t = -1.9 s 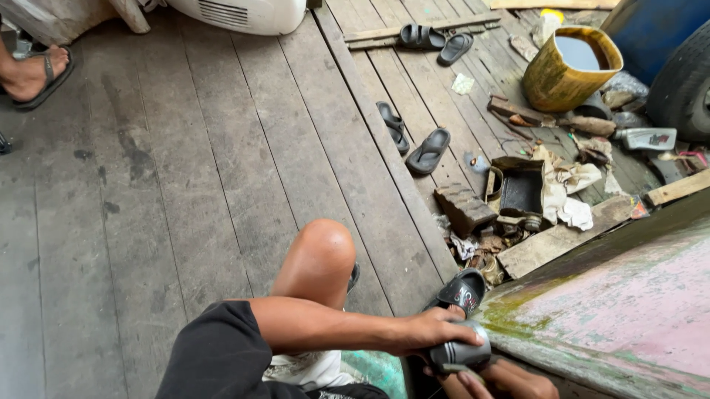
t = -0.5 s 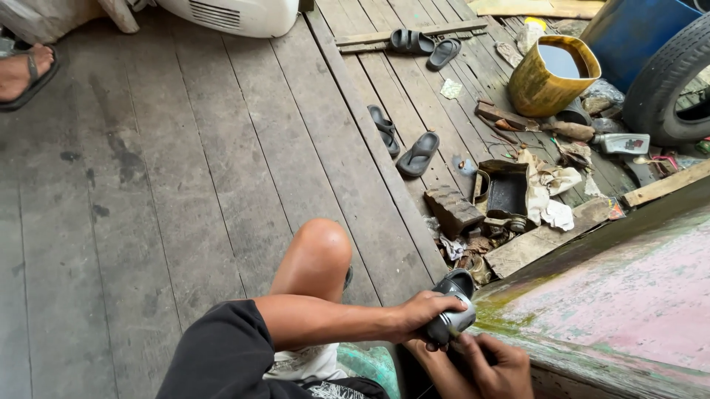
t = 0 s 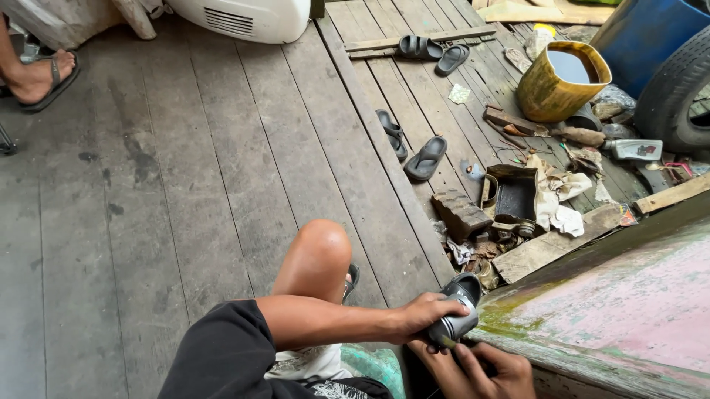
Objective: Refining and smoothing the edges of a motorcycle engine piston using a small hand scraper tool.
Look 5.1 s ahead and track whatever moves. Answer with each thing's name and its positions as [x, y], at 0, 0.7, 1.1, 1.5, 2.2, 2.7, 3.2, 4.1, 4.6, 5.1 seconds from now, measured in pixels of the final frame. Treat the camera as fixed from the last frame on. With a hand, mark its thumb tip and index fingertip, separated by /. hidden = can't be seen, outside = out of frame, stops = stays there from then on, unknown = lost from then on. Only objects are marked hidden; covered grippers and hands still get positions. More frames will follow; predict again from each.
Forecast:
silver metal piston: [454, 323] [449, 325] [448, 323] [446, 326] [448, 327] [444, 326] [441, 323] [436, 319] [437, 318] [439, 328]
small hand scraper with yellow band: [455, 347] [470, 345] [450, 347] [469, 344] [451, 350] [445, 355] [453, 344] [443, 346] [452, 342] [445, 350]
left hand: [464, 309]/[463, 320] [462, 312]/[461, 323] [460, 311]/[460, 324] [458, 313]/[459, 327] [461, 312]/[462, 330] [456, 311]/[458, 328] [452, 310]/[453, 327] [445, 308]/[450, 321] [447, 302]/[451, 320] [452, 314]/[450, 333]
right hand: [462, 353]/[462, 362] [472, 347]/[472, 352] [456, 356]/[457, 358] [474, 350]/[480, 362] [458, 358]/[458, 359] [451, 358]/[457, 365] [460, 351]/[464, 365] [451, 354]/[459, 363] [460, 347]/[464, 356] [455, 356]/[458, 356]

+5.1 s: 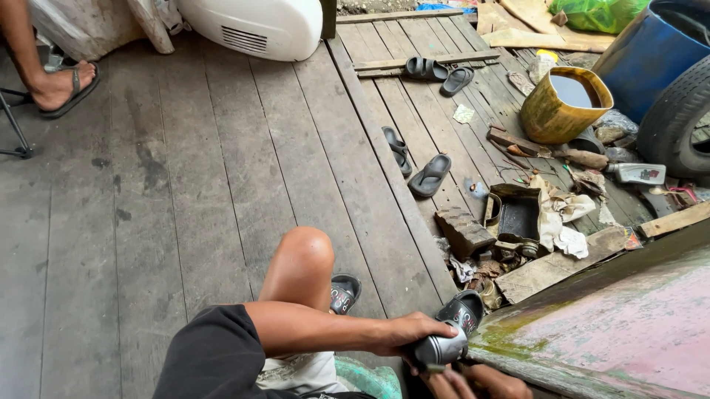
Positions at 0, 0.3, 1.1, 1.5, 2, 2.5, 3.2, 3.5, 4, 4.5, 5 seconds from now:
left hand: [453, 332]/[451, 352] [451, 340]/[453, 351] [453, 340]/[455, 347] [447, 330]/[452, 338] [447, 330]/[451, 344] [449, 341]/[447, 357] [447, 334]/[449, 348] [449, 337]/[449, 351] [450, 332]/[452, 344] [452, 338]/[452, 355] [454, 336]/[452, 353]
right hand: [455, 376]/[458, 376] [450, 379]/[456, 383] [443, 378]/[449, 377] [461, 372]/[463, 373] [457, 372]/[464, 387] [441, 378]/outside [457, 376]/[465, 382] [456, 378]/[470, 388] [462, 377]/[467, 379] [453, 378]/[459, 386] [443, 378]/outside

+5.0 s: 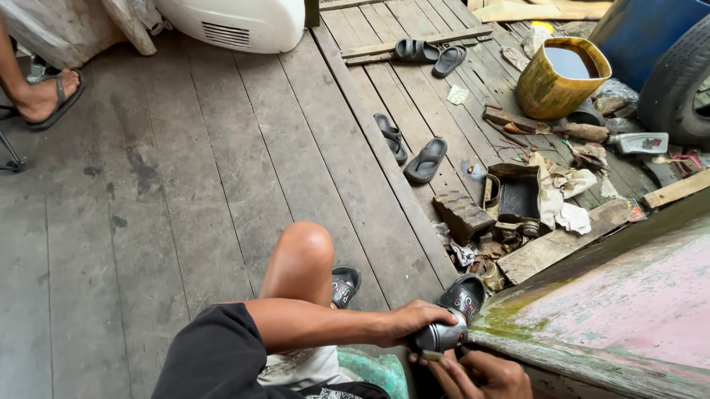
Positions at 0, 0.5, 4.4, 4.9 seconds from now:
left hand: [453, 320]/[454, 336] [453, 318]/[455, 332] [460, 314]/[461, 325] [462, 318]/[465, 326]

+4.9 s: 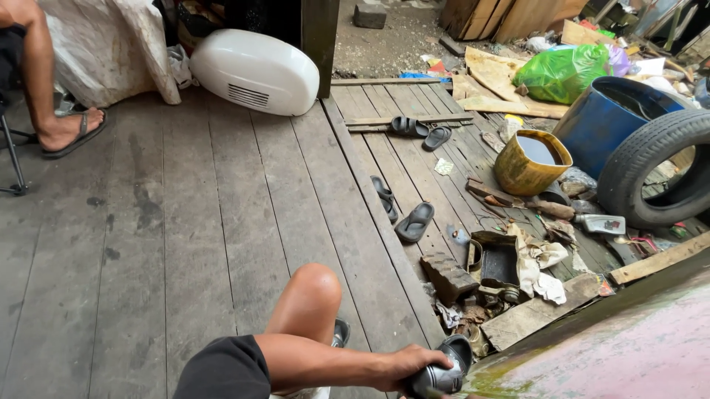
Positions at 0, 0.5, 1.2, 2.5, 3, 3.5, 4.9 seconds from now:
silver metal piston: [437, 375] [431, 378] [469, 354] [487, 359] [481, 361] [469, 355] [491, 332]
small hand scraper with yellow band: hidden [452, 385] [473, 386] outside outside outside outside
left hand: [447, 364]/[450, 375] [445, 365]/[448, 377] [492, 351]/[488, 350] [499, 351]/[499, 355] [495, 354]/[493, 355] [476, 349]/[481, 336] [493, 349]/[498, 309]

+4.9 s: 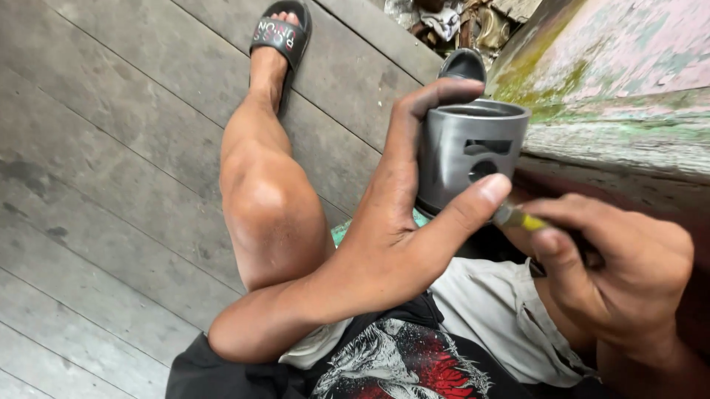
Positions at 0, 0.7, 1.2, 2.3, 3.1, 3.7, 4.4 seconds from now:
silver metal piston: [472, 155] [463, 143] [443, 152] [402, 156] [440, 189] [460, 204] [469, 227]
small hand scraper with yellow band: [532, 223] [572, 204] [530, 185] [499, 206] [477, 252] [469, 287] [471, 316]
left hand: [487, 190]/[471, 87] [507, 194]/[433, 69] [482, 186]/[466, 75] [433, 167]/[433, 90] [487, 240]/[493, 130] [513, 265]/[515, 150] [526, 291]/[520, 165]
right hand: [532, 228]/[531, 212] [581, 213]/[569, 204] [536, 197]/[532, 199] [512, 221]/[508, 217] [479, 248]/[505, 253] [482, 274]/[507, 242] [497, 284]/[494, 249]

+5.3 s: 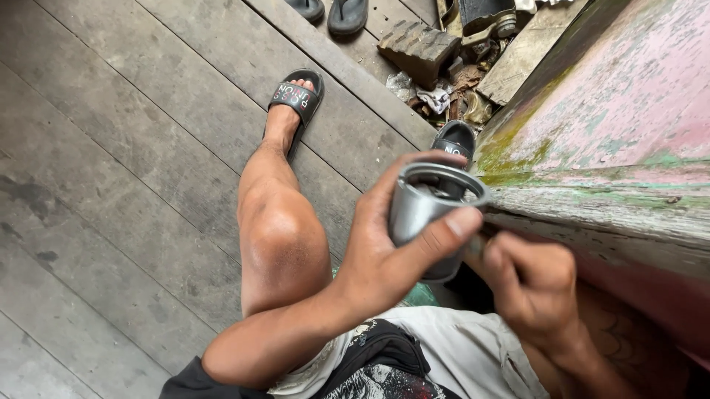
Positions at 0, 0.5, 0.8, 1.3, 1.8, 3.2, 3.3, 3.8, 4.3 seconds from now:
silver metal piston: [435, 213] [439, 209] [413, 198] [439, 210] [425, 207] [435, 216] [434, 216] [444, 219] [445, 219]
small hand scraper with yellow band: [479, 244] [489, 280] [492, 260] [483, 265] [474, 269] [477, 290] [499, 267] [522, 289] [500, 261]
left hand: [464, 222]/[460, 165] [472, 232]/[456, 159] [452, 228]/[421, 137] [478, 249]/[454, 155] [467, 245]/[434, 144] [472, 247]/[449, 160] [471, 244]/[447, 159] [479, 246]/[457, 166] [488, 248]/[449, 165]
right hand: [488, 255]/[502, 284] [496, 283]/[492, 323] [497, 270]/[463, 284] [464, 273]/[468, 311] [479, 278]/[477, 320] [482, 300]/[465, 332] [502, 276]/[483, 312] [530, 300]/[498, 328] [486, 280]/[478, 321]

